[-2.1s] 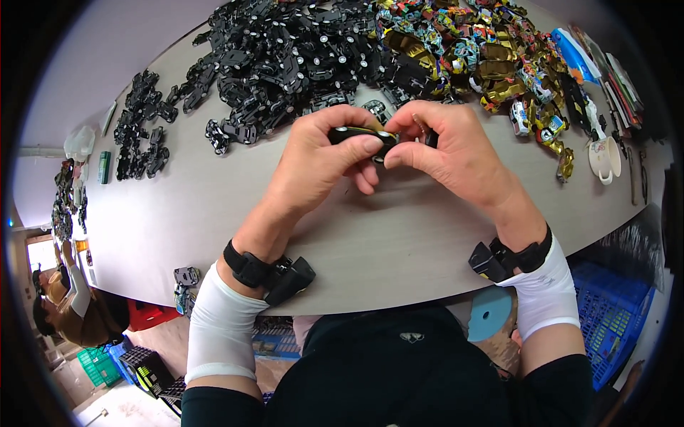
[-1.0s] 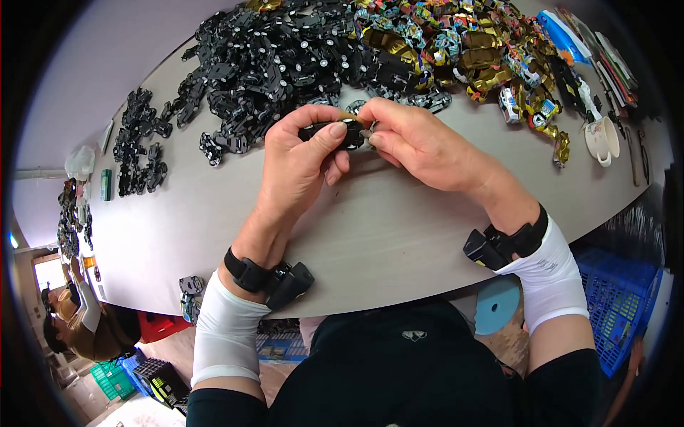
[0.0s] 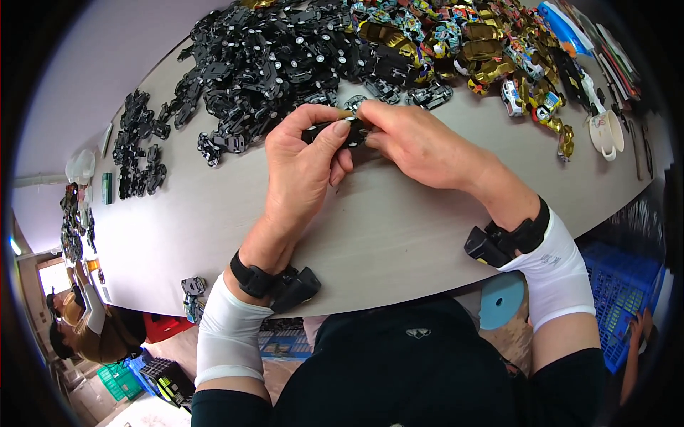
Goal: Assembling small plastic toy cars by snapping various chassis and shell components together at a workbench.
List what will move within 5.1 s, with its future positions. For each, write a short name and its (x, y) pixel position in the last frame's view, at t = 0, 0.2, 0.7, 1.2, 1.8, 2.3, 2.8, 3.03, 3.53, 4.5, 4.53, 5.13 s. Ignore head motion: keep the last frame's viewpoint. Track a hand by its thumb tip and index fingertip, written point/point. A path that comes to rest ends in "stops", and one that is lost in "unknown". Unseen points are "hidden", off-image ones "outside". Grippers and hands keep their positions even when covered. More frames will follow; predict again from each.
black and gold toy car: (337, 132) (335, 130) (338, 129) (357, 132) (357, 138) (346, 124) (364, 163) hidden hidden hidden hidden hidden
left hand: (345, 123)/(348, 121) (341, 122)/(344, 117) (348, 126)/(358, 112) (362, 141)/(373, 127) (366, 145)/(375, 134) (360, 131)/(365, 134) (324, 143)/(321, 125) (349, 240)/(350, 212) (215, 213)/(175, 213) (228, 250)/(185, 211) (229, 249)/(187, 210) (216, 202)/(171, 181)
right hand: (373, 139)/(372, 128) (374, 139)/(372, 127) (387, 119)/(381, 124) (382, 124)/(381, 132) (382, 132)/(387, 135) (366, 114)/(368, 114) (389, 162)/(377, 133) (304, 216)/(288, 185) (359, 173)/(350, 158) (358, 135)/(351, 128) (357, 134)/(351, 127) (346, 113)/(357, 101)

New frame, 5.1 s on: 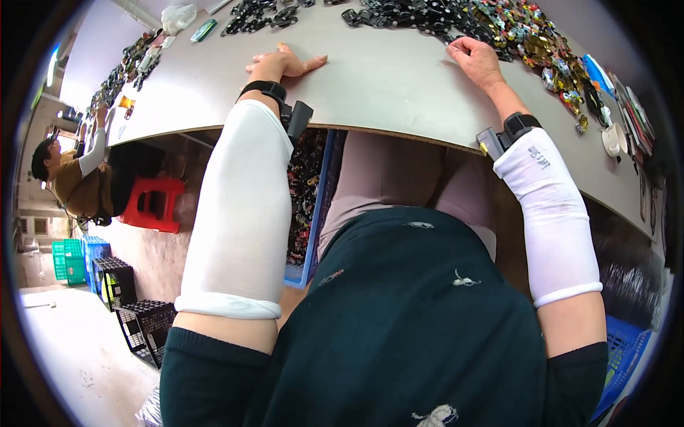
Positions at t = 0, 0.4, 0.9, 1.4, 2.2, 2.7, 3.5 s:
bunch of black car chassis: (260, 16) (260, 16) (260, 16) (260, 16) (259, 28) (261, 45) (323, 26)
left hand: (317, 62)/(279, 41) (349, 43)/(301, 30) (329, 39)/(287, 37) unknown
right hand: (445, 48)/(452, 48) (452, 39)/(451, 49) (449, 40)/(450, 47) (448, 45)/(449, 53) (457, 61)/(453, 65) (472, 71)/(465, 73) (457, 58)/(453, 62)

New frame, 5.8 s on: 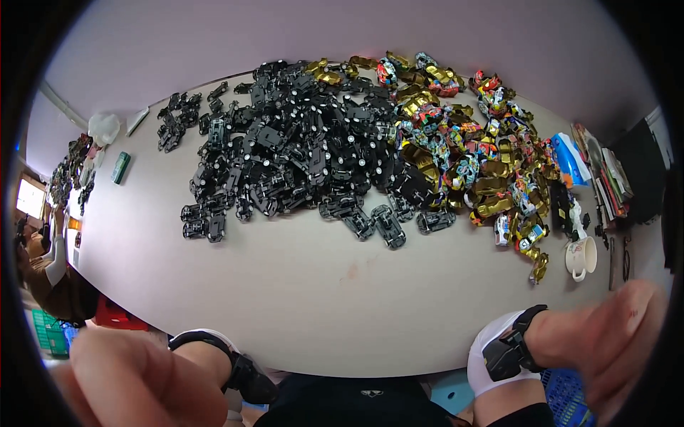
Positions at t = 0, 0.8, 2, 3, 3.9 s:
black toy car chassis: (358, 222) (358, 222) (370, 215) (335, 208) (327, 212)
left hand: (248, 177)/(265, 137) (258, 317)/(273, 273) (321, 183)/(323, 168) (333, 205)/(340, 184) (327, 202)/(339, 182)

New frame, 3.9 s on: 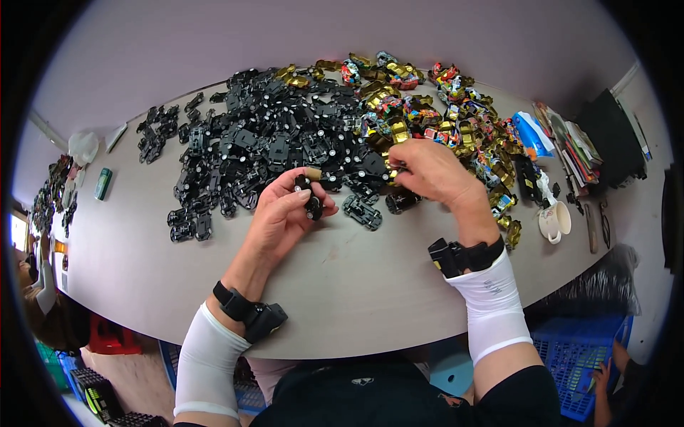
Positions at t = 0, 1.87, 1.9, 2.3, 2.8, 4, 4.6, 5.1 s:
black toy car chassis: (309, 197) (287, 203) (289, 203) (297, 198) (301, 203) (300, 204) (294, 199) (292, 181)
gold car shell with colorful print: hidden (317, 182) (319, 182) (323, 184) (319, 191) (318, 196) (314, 221) (335, 185)
left hand: (308, 190)/(317, 171) (304, 186)/(313, 173) (306, 186)/(316, 171) (318, 203)/(325, 177) (326, 206)/(322, 190) (321, 193)/(323, 192) (278, 165)/(316, 156) (284, 188)/(298, 160)
right hand: (402, 178)/(403, 165) (328, 209)/(327, 203) (329, 209)/(329, 204) (323, 220)/(325, 212) (324, 200)/(326, 210) (323, 203)/(315, 183) (320, 217)/(308, 207) (341, 183)/(333, 174)

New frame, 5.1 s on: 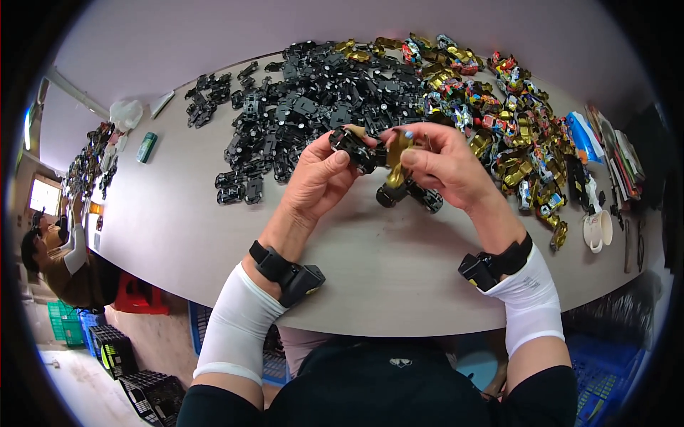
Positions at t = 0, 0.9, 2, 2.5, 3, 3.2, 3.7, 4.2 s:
black toy car chassis: (355, 149) (369, 157) (371, 164) (373, 171) (372, 172) (371, 171) (367, 171) (380, 168)
gold car shell with colorful print: (398, 158) (396, 149) (380, 163) (377, 166) (375, 167) (375, 167) (368, 167) (383, 164)
small black-handled pry tool: hidden (421, 154) (416, 167) (420, 169) (423, 171) (422, 169) (419, 165) (429, 160)
left hand: (345, 156)/(360, 130) (373, 164)/(379, 143) (371, 153)/(376, 149) (371, 168)/(382, 158) (374, 171)/(381, 159) (377, 170)/(381, 159) (378, 175)/(380, 163) (379, 172)/(385, 160)
right hand: (404, 157)/(395, 147) (393, 163)/(397, 144) (388, 173)/(390, 160) (407, 169)/(395, 169) (401, 177)/(395, 171) (399, 172)/(395, 168) (400, 173)/(396, 163) (407, 166)/(400, 162)

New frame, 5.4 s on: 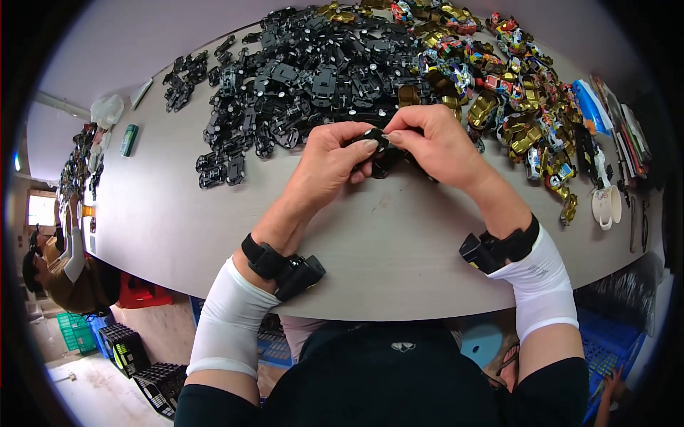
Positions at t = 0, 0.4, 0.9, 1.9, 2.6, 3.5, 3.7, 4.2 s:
black toy car chassis: (370, 142) (383, 146) (323, 193) (211, 294) stops
gold car shell with colorful print: (373, 137) (387, 143) hidden hidden hidden hidden hidden hidden
black toy car chassis: (384, 164) (384, 164) (384, 164) (368, 122) (356, 140) (347, 115) (394, 152) (351, 117)
gold car shell with blue print: hidden hidden hidden hidden (414, 133) (384, 94) (400, 113) (403, 105)
small black-handled pry tool: (411, 131) (414, 146) (415, 146) (418, 144) hidden (427, 110) (427, 132) (444, 98)
left hand: (375, 143)/(384, 137) (384, 144)/(397, 135) (331, 95)/(340, 87) (367, 125)/(374, 94) (344, 134)/(376, 108) (339, 122)/(350, 93) (389, 175)/(403, 138) (335, 116)/(352, 90)
right hand: (390, 141)/(392, 139) (395, 160)/(383, 136) (378, 203)/(369, 181) (392, 129)/(394, 138) (409, 131)/(412, 138) (397, 119)/(409, 125) (412, 93)/(407, 124) (407, 105)/(399, 107)

